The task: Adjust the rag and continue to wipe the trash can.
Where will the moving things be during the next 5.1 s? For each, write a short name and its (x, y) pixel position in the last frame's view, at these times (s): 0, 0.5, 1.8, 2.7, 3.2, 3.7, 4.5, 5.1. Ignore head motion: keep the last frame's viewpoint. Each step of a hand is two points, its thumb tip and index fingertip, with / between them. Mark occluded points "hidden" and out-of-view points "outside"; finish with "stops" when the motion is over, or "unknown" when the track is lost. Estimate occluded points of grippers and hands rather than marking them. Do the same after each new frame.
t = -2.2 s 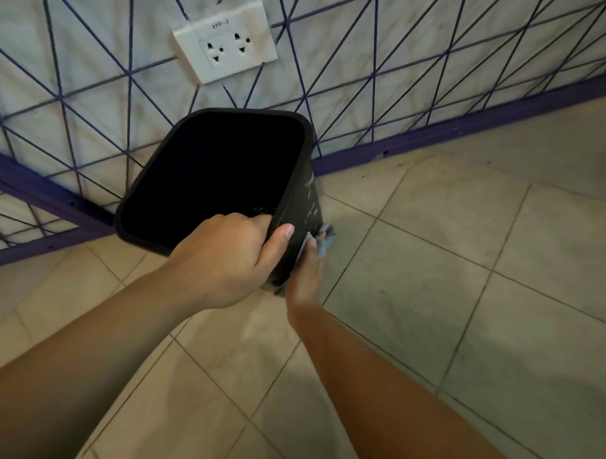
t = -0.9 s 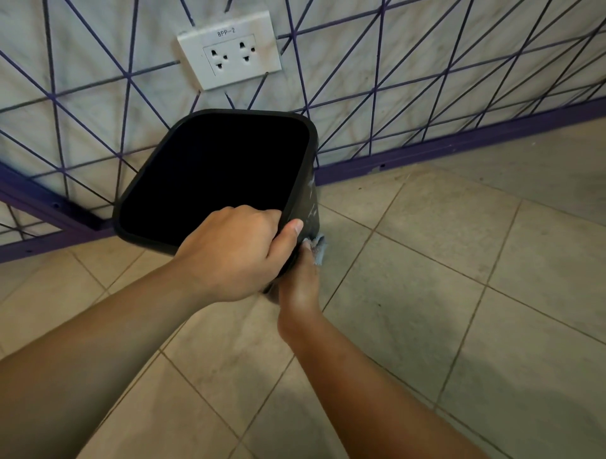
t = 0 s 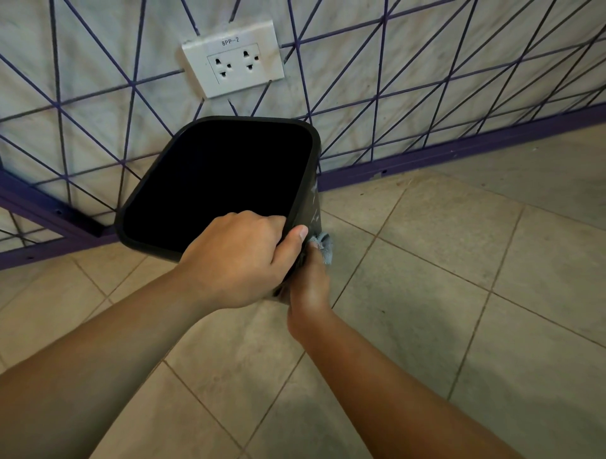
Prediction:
gray-blue rag: (321, 251) (319, 254) (319, 246) (316, 248) (321, 245) (321, 251) (303, 242) (315, 229)
left hand: (306, 224)/(271, 255) (305, 223)/(273, 254) (304, 221)/(272, 254) (296, 210)/(275, 255) (296, 208)/(276, 253) (296, 207)/(276, 254) (295, 202)/(274, 250) (296, 203)/(285, 250)
right hand: (311, 241)/(295, 241) (308, 249)/(296, 246) (307, 242)/(294, 243) (306, 245)/(295, 242) (309, 234)/(300, 235) (311, 249)/(300, 249) (302, 237)/(284, 235) (295, 212)/(280, 219)

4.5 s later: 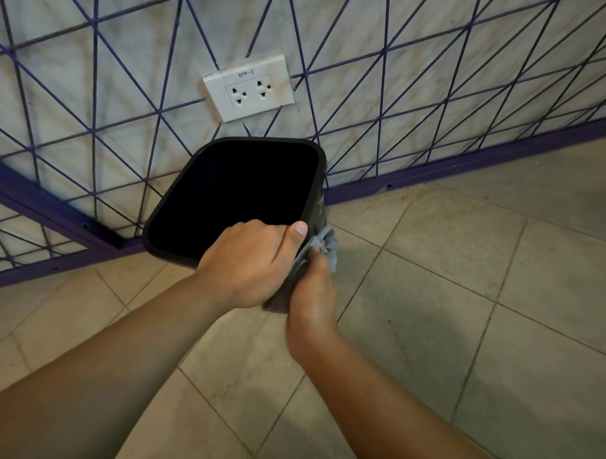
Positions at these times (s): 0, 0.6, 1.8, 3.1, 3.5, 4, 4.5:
gray-blue rag: (312, 254) (322, 242) (296, 279) (292, 264) (288, 272) (278, 284) (274, 290)
left hand: (304, 217)/(285, 261) (305, 217)/(295, 261) (304, 211)/(292, 255) (305, 210)/(295, 253) stops
right hand: (310, 249)/(293, 247) (304, 226)/(290, 232) (266, 284)/(286, 235) (310, 230)/(317, 209) (310, 247)/(314, 221) (295, 259)/(308, 222) (291, 261)/(304, 218)

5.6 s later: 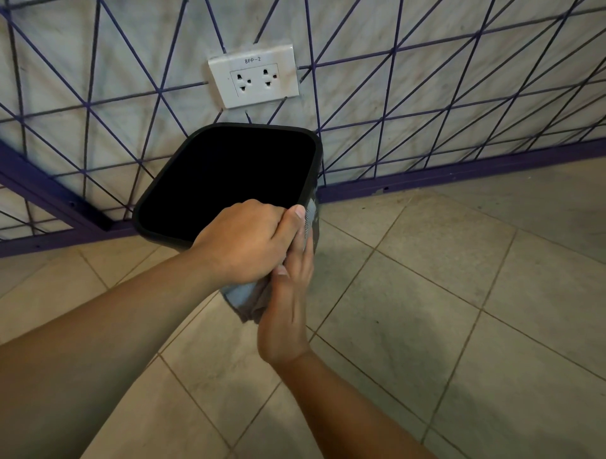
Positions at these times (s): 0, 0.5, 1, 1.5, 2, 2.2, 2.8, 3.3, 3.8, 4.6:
black plastic trash can: (240, 195) (239, 194) (238, 194) (239, 194) (237, 194) (238, 194) (238, 193) (238, 193) (239, 193) (241, 211)
gray-blue rag: (259, 288) (257, 290) (275, 279) (277, 283) (260, 290) (267, 287) (273, 285) (277, 284) (259, 288) (332, 309)
left hand: (302, 200)/(287, 243) (302, 199)/(288, 242) (303, 201)/(288, 244) (303, 200)/(284, 243) (303, 201)/(286, 244) (304, 201)/(287, 244) (305, 201)/(286, 244) (303, 202)/(279, 244) (305, 203)/(287, 245) (306, 234)/(299, 222)
right hand: (281, 259)/(300, 214) (277, 266)/(298, 217) (293, 252)/(308, 213) (288, 266)/(304, 227) (277, 275)/(297, 227) (283, 268)/(302, 223) (286, 270)/(300, 228) (290, 266)/(305, 228) (276, 259)/(299, 208) (352, 265)/(336, 279)

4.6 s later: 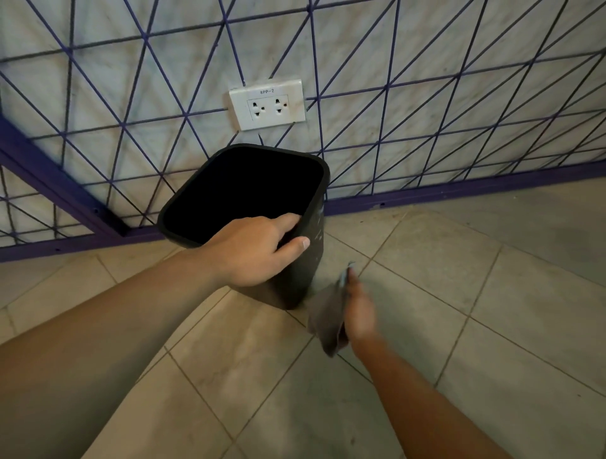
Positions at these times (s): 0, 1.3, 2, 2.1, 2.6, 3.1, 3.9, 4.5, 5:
black plastic trash can: (254, 218) (270, 217) stops
gray-blue rag: (330, 311) (339, 230) (335, 229) (332, 229) (340, 223) (333, 229) (313, 259) (304, 266) (312, 282)
left hand: (309, 239)/(303, 229) (330, 241)/(346, 222) (328, 234)/(344, 220) (328, 231)/(343, 218) (327, 229)/(345, 223) (326, 227)/(339, 224) (328, 225)/(336, 242) (327, 227)/(324, 249) (327, 226)/(324, 245)
right hand: (349, 271)/(335, 284) (347, 235)/(348, 211) (345, 224)/(346, 200) (347, 218)/(342, 197) (341, 225)/(348, 200) (346, 220)/(346, 202) (334, 243)/(346, 228) (327, 255)/(343, 241) (333, 270)/(346, 261)

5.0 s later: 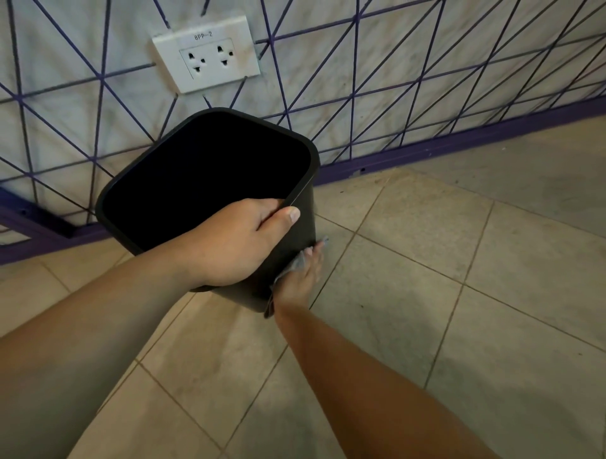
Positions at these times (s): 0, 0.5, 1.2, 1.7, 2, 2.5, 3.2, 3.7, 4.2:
gray-blue rag: (292, 267) (283, 254) (292, 253) (290, 246) (294, 250) (294, 257) (295, 260) (289, 252) (280, 276)
right hand: (313, 251)/(327, 238) (309, 239)/(320, 214) (316, 236)/(327, 218) (315, 224)/(322, 209) (320, 217)/(312, 220) (318, 236)/(328, 225) (319, 232)/(323, 227) (318, 223)/(317, 216) (313, 241)/(294, 253)

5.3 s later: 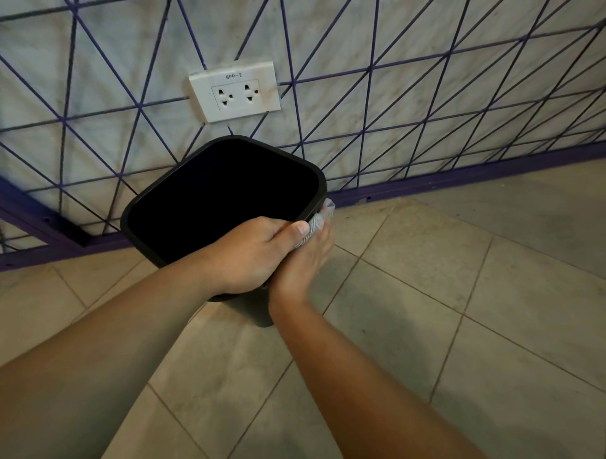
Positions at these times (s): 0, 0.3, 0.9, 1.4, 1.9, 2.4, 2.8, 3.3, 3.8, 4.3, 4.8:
black plastic trash can: (232, 220) (233, 218) (231, 218) (234, 216) (227, 217) (230, 216) (230, 217) (231, 229) (251, 258) (251, 242) (251, 238)
gray-blue rag: (313, 226) (317, 219) (318, 208) (314, 234) (320, 203) (310, 224) (281, 296) (318, 321) (380, 310) (371, 312) (318, 284)
left hand: (306, 223)/(324, 227) (306, 222)/(322, 225) (302, 219)/(318, 236) (307, 223)/(324, 226) (304, 218)/(325, 223) (303, 223)/(322, 236) (303, 222)/(280, 253) (304, 231)/(305, 233) (255, 304)/(291, 279) (215, 294)/(227, 290) (316, 263)/(280, 295)
right hand: (317, 219)/(327, 197) (322, 213)/(324, 198) (316, 199)/(309, 198) (328, 211)/(305, 208) (318, 214)/(319, 189) (323, 213)/(324, 193) (302, 281)/(312, 271) (335, 305)/(321, 305) (400, 295)/(381, 300) (389, 297)/(371, 290) (342, 269)/(345, 264)

